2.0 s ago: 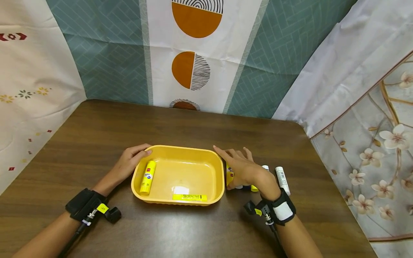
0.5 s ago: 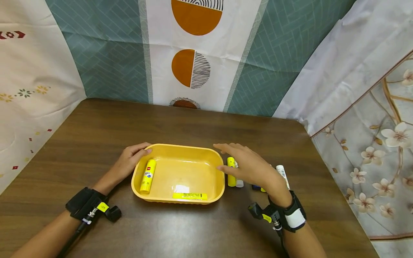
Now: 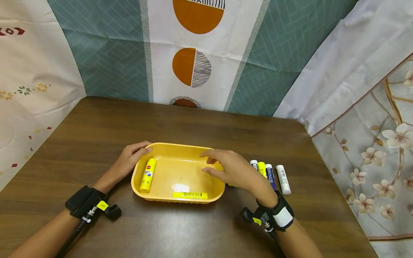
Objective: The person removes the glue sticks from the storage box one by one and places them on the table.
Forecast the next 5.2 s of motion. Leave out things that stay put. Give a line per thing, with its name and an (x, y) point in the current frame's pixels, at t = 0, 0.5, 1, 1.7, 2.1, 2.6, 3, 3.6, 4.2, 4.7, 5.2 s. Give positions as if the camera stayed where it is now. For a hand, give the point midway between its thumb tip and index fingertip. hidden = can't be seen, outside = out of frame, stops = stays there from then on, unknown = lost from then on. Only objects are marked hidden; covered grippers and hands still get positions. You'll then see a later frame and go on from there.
yellow glue stick with black text: (190, 195) (190, 195) (190, 195) (184, 192) (185, 189) (185, 188) (185, 185) stops
right hand: (200, 165) (186, 179) (183, 195) (179, 193) (179, 192) (180, 190) (180, 187) stops

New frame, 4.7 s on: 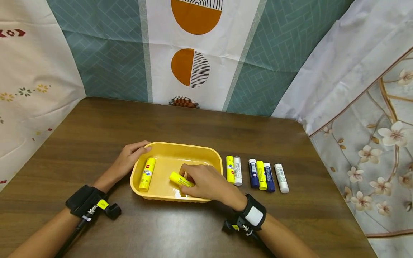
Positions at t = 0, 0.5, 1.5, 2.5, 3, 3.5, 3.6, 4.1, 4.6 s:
yellow glue stick with black text: (185, 182) (184, 182) (185, 182) (185, 181) (186, 179) (191, 170) (193, 169) (197, 164) (200, 162)
right hand: (179, 183) (179, 183) (179, 183) (180, 183) (181, 180) (187, 172) (188, 171) (193, 166) (197, 164)

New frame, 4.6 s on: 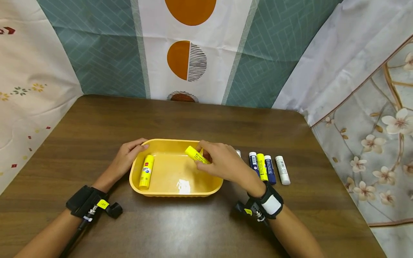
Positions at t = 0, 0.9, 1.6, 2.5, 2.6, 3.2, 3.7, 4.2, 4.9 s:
yellow glue stick with black text: (199, 158) (207, 153) (217, 147) (228, 144) (230, 144) (235, 144) (239, 149) (241, 154) (247, 158)
right hand: (195, 160) (204, 152) (213, 145) (224, 142) (226, 141) (231, 141) (234, 146) (236, 151) (243, 155)

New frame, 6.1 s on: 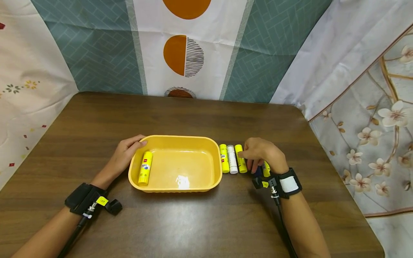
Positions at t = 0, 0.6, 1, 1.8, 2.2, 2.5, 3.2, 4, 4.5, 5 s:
right hand: (241, 159) (242, 145) (236, 145) (220, 142) (212, 140) (207, 141) (198, 144) (189, 145) (186, 147) (178, 150)

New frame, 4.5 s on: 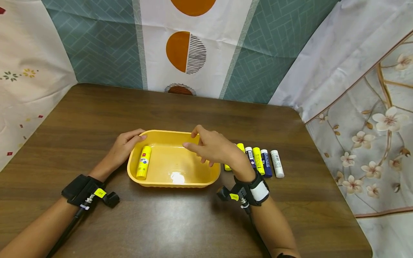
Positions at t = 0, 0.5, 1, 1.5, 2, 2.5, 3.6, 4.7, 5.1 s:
yellow glue stick with red and blue logo: (143, 162) (143, 162) (143, 162) (143, 162) (143, 162) (143, 162) (145, 164) (175, 152) (208, 143)
right hand: (187, 143) (179, 146) (169, 151) (164, 152) (155, 153) (143, 156) (140, 163) (165, 145) (201, 137)

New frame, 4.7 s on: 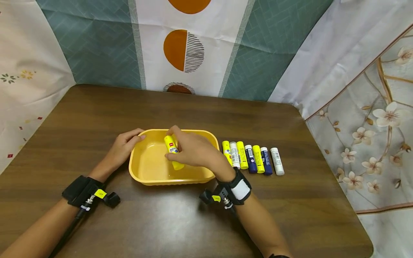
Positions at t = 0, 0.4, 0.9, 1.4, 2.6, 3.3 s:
yellow glue stick with red and blue logo: (174, 152) (208, 142) (225, 144) (234, 146) (243, 152) (246, 152)
right hand: (164, 145) (200, 136) (218, 137) (227, 140) (236, 146) (240, 147)

